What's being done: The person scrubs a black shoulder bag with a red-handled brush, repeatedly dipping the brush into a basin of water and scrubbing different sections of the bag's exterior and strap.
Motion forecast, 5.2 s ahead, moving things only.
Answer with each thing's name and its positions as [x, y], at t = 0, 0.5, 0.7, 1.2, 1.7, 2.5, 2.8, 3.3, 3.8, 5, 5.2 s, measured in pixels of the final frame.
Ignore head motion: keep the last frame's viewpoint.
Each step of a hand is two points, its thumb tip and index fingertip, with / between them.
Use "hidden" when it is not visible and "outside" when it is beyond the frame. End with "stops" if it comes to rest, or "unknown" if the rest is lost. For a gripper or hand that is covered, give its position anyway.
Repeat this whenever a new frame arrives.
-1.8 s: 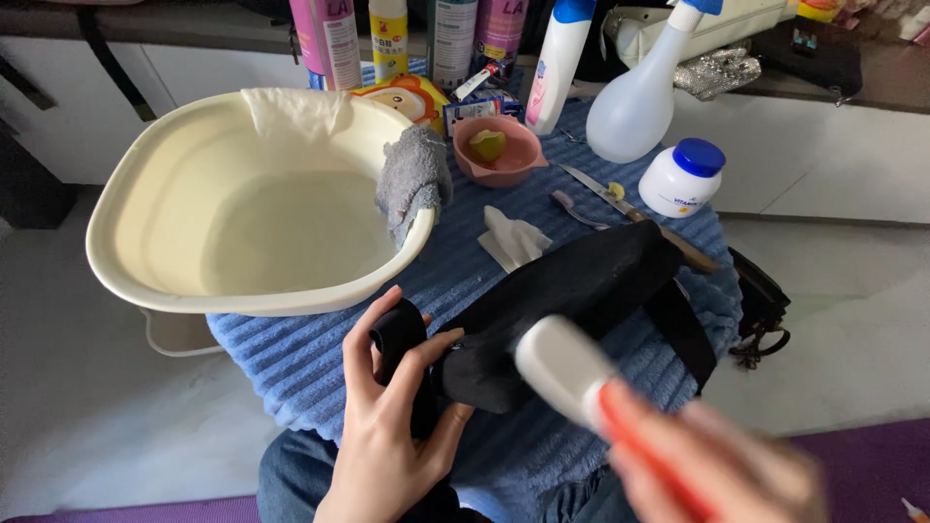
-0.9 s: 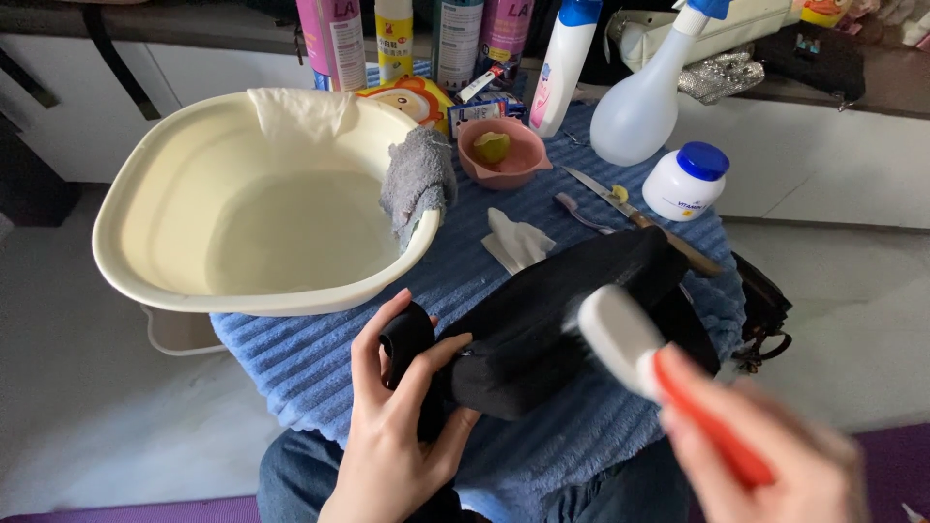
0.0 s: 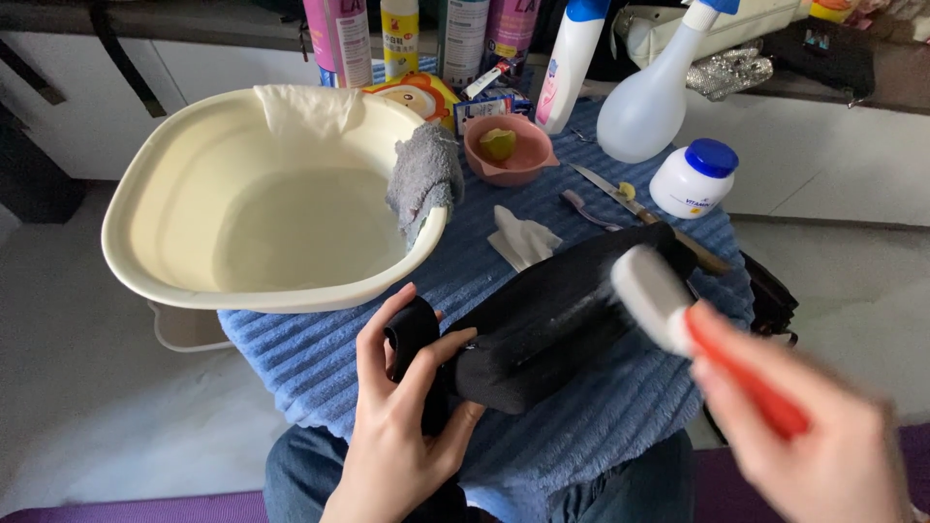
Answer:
red-handled white scrub brush: [689, 328] [576, 427] [631, 371] [657, 358] [743, 274] [700, 363] [650, 407] [673, 380] [729, 320] [694, 350] [737, 276]
right hand: [707, 375]/[703, 317] [590, 452]/[582, 405] [647, 416]/[638, 344] [664, 398]/[673, 341] [747, 309]/[756, 263] [718, 406]/[711, 335] [672, 453]/[648, 388] [699, 434]/[687, 360] [741, 371]/[739, 314] [722, 387]/[720, 331] [747, 308]/[747, 267]

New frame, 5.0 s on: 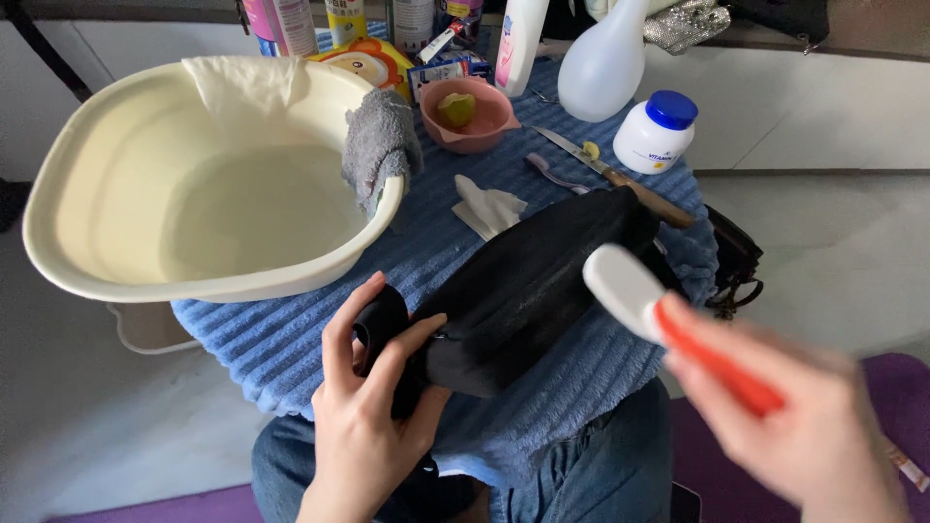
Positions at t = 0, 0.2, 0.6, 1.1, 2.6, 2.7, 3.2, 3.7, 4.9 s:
red-handled white scrub brush: [661, 318] [700, 239] [685, 225] [682, 215] [725, 250] [713, 252] [712, 297] [715, 258] [704, 220]
left hand: [442, 369]/[440, 323] [443, 370]/[443, 323] [442, 370]/[442, 327] [439, 369]/[442, 329] [433, 378]/[443, 337] [430, 382]/[441, 338] [425, 383]/[440, 339] [435, 378]/[451, 338] [442, 370]/[453, 333]
right hand: [689, 353]/[685, 297] [710, 271]/[709, 230] [702, 257]/[694, 216] [698, 252]/[692, 207] [742, 282]/[734, 237] [728, 288]/[720, 250] [738, 343]/[719, 273] [739, 302]/[725, 250] [725, 264]/[717, 212]

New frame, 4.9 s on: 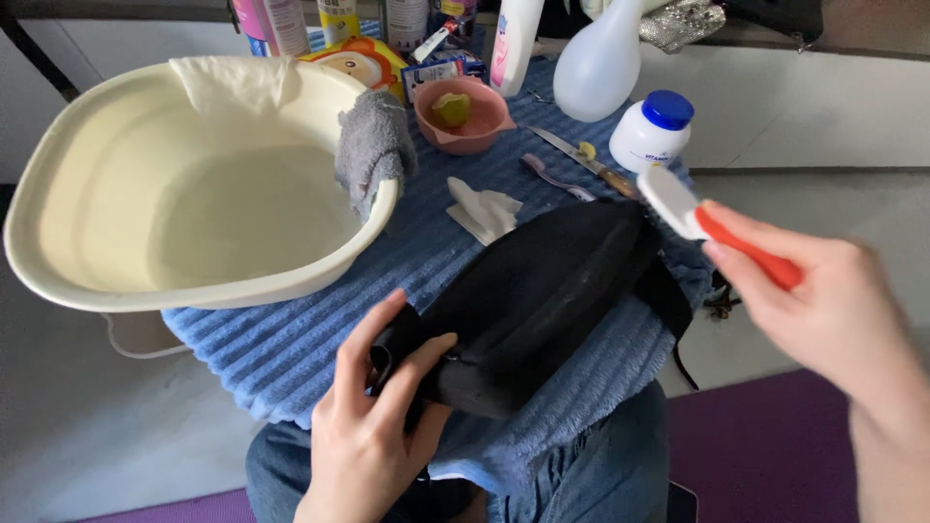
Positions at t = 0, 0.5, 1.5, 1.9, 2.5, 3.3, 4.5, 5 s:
red-handled white scrub brush: [699, 221] [627, 300] [616, 352] [584, 392] [569, 379] [532, 399] [655, 314] [722, 278]
black shoulder bag: [535, 305] [522, 297] [527, 292] [537, 285] [542, 286] [549, 284] [523, 296] [510, 280]
left hand: [434, 376]/[445, 338] [431, 365]/[434, 325] [432, 363]/[432, 321] [434, 360]/[434, 318] [426, 364]/[434, 309] [419, 362]/[438, 309] [428, 331]/[420, 278] [423, 280]/[421, 214]
right hand: [720, 266]/[713, 213] [637, 339]/[639, 285] [623, 390]/[627, 338] [603, 412]/[589, 386] [596, 403]/[566, 372] [564, 410]/[527, 392] [668, 347]/[665, 280] [699, 334]/[744, 232]

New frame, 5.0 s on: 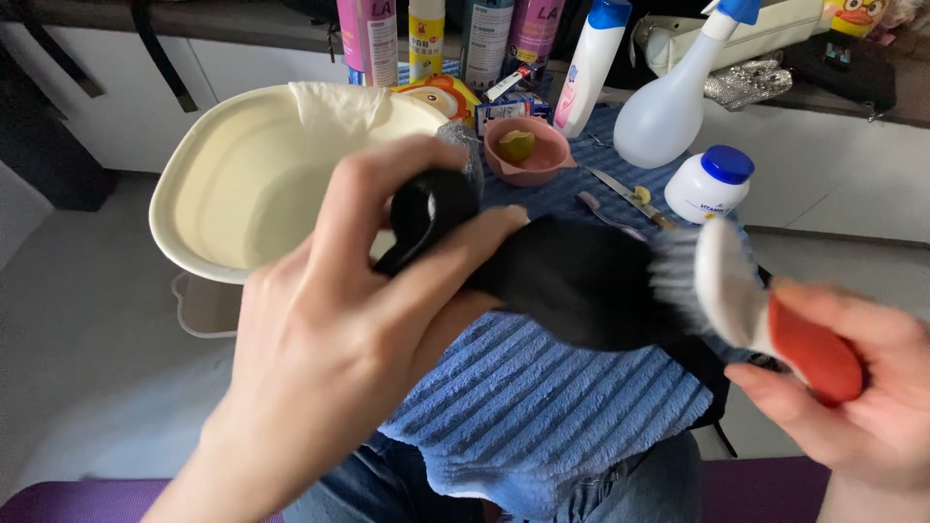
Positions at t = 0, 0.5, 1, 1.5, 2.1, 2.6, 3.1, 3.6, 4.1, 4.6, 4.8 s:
red-handled white scrub brush: [772, 323] [767, 208] [710, 171] [814, 46] [383, 179] [360, 167] [386, 161] [394, 180] [454, 95] [766, 242] [746, 221]
black shoulder bag: [574, 283] [565, 268] [588, 296] [640, 183] [643, 434] [615, 431] [644, 404] [580, 367] [519, 359] [527, 285] [536, 280]
left hand: [495, 275]/[504, 217] [493, 276]/[471, 173] [438, 278]/[477, 221] [577, 319]/[524, 212] [511, 496]/[552, 416] [497, 476]/[526, 430] [572, 421]/[590, 425] [487, 366]/[509, 331] [477, 436]/[404, 304] [486, 307]/[513, 315] [475, 297]/[526, 314]
right hand: [743, 376]/[798, 280] [665, 287]/[732, 239] [662, 273]/[669, 179] [668, 228]/[712, 150] [395, 193]/[394, 170] [366, 183]/[378, 167] [405, 177]/[402, 167] [394, 177]/[388, 151] [480, 115]/[451, 88] [830, 276]/[805, 208] [812, 268]/[782, 187]

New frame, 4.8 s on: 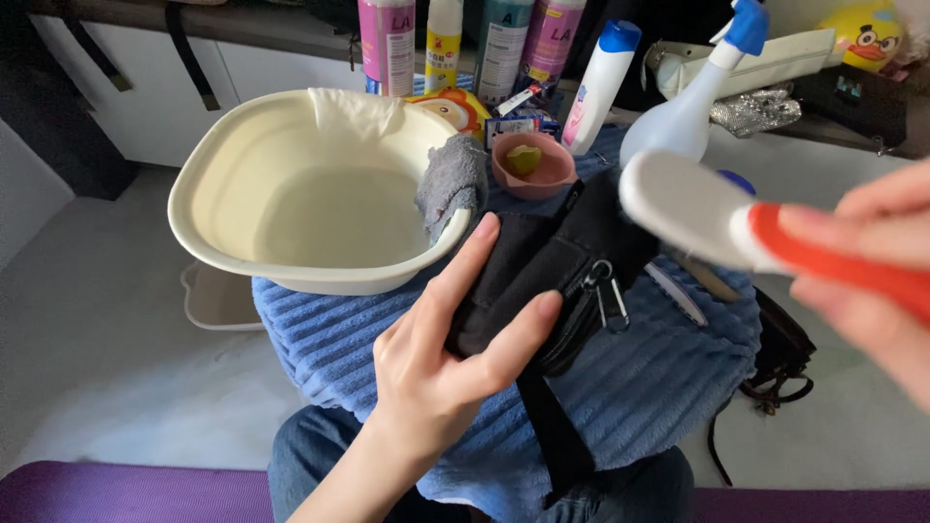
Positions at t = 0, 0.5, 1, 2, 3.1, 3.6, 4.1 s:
red-handled white scrub brush: [757, 235] [719, 236] [711, 228] [699, 215] [702, 277] [678, 282] [643, 283]
black shoulder bag: [559, 273] [539, 288] [514, 273] [493, 253] [503, 327] [485, 335] [469, 330]
left hand: [500, 288]/[550, 302] [510, 301]/[540, 315] [472, 297]/[497, 293] [476, 295]/[473, 282] [462, 355]/[407, 360] [446, 363]/[391, 367] [445, 361]/[384, 363]
right hand: [818, 283]/[792, 205] [782, 286]/[757, 205] [758, 274]/[740, 206] [741, 261]/[721, 187] [752, 317]/[724, 256] [730, 319]/[693, 264] [689, 316]/[659, 262]

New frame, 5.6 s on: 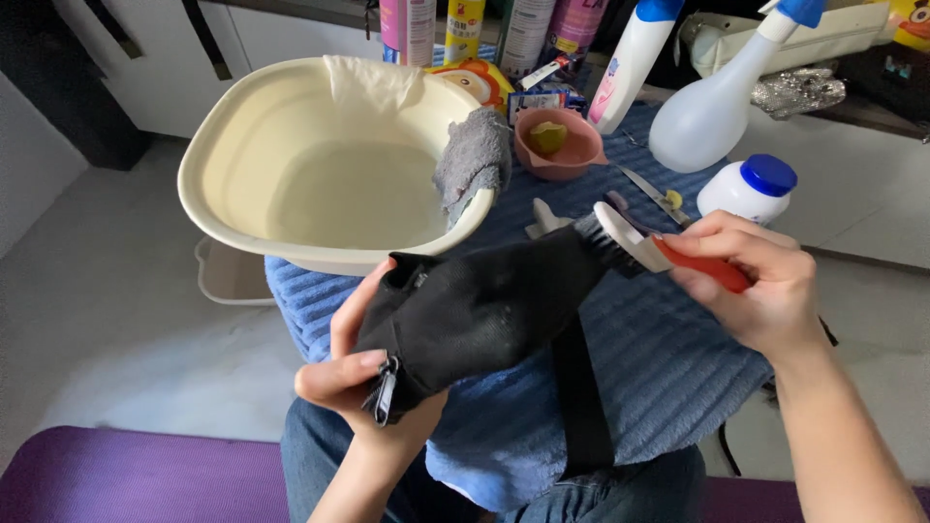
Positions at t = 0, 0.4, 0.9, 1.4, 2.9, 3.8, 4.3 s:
red-handled white scrub brush: [658, 251] [654, 251] [648, 260] [649, 232] [471, 145] [387, 146] [396, 159]
black shoulder bag: [480, 309] [463, 316] [457, 317] [487, 358] [603, 350] [638, 361] [651, 350]
left hand: [454, 338]/[367, 366] [434, 339]/[339, 381] [426, 337]/[333, 381] [380, 379]/[343, 412] [569, 332]/[580, 297] [500, 344]/[550, 304] [601, 320]/[634, 341]
right hand: [675, 274]/[671, 250] [667, 275]/[659, 259] [658, 281]/[651, 269] [659, 257]/[617, 245] [497, 167]/[479, 123] [408, 162]/[391, 142] [411, 172]/[397, 156]

